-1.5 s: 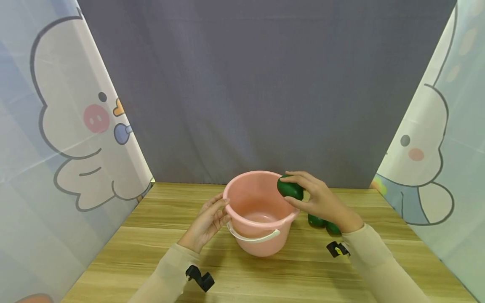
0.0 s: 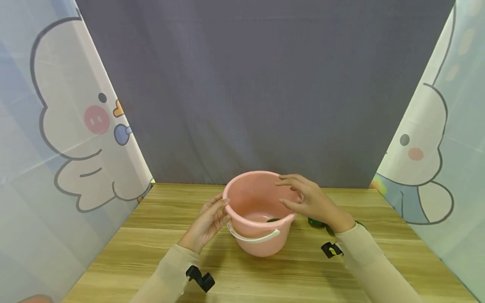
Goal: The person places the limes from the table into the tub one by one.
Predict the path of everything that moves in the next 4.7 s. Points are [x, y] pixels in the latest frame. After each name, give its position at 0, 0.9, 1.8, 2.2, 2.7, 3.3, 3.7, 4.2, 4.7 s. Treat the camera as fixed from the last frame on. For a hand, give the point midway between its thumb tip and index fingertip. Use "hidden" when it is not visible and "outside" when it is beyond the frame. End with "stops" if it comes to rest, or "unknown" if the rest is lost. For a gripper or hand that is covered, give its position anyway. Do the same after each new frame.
right hand: [280, 197] [289, 198] [300, 199] [306, 201] [310, 204] [320, 210] [327, 214] [335, 219] [342, 224]

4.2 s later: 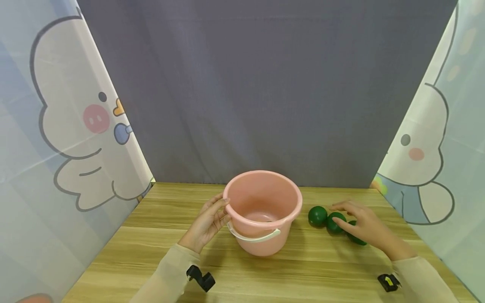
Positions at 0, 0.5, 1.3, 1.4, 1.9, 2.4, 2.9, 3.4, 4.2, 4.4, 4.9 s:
right hand: [336, 219] [343, 224] [350, 232] [350, 232] [354, 233] [355, 233] stops

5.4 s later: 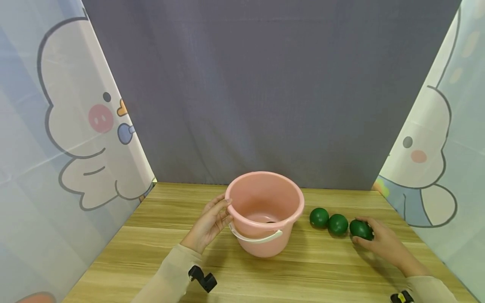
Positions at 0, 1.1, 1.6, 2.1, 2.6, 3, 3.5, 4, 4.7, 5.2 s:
dark green lime: [361, 231] [359, 226] [358, 224] [357, 222] [354, 220] [352, 219] [349, 217] [348, 216] [345, 213] [342, 211]
right hand: [360, 233] [357, 229] [357, 227] [355, 225] [353, 222] [352, 221] [349, 220] [347, 219] [343, 216] [342, 214]

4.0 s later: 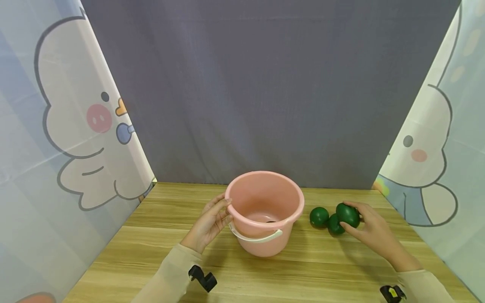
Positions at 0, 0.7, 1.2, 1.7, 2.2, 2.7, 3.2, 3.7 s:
dark green lime: [348, 215] [345, 213] [342, 211] [338, 209] [333, 206] [330, 203] [326, 200] [324, 197]
right hand: [347, 218] [343, 215] [342, 214] [338, 211] [333, 208] [330, 206] [327, 203] [324, 200]

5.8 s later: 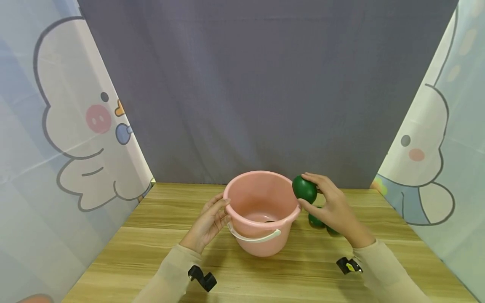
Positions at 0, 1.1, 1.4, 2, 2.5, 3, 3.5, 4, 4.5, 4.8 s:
dark green lime: [305, 189] [292, 189] [287, 189] [282, 192] [282, 193] [251, 214] stops
right hand: [304, 192] [289, 192] [286, 192] [280, 195] [279, 196] [282, 197] [286, 197] [295, 196] [300, 196] [306, 197]

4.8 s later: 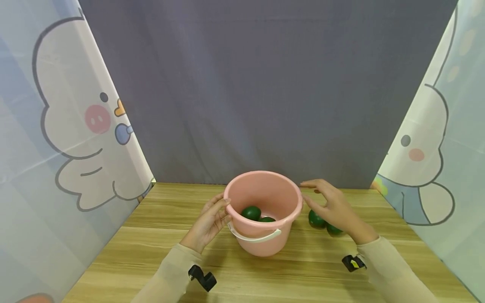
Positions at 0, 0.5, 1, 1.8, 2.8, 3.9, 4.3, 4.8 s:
right hand: [306, 197] [311, 198] [318, 199] [327, 206] [330, 216] [334, 219] [333, 222] [333, 223]

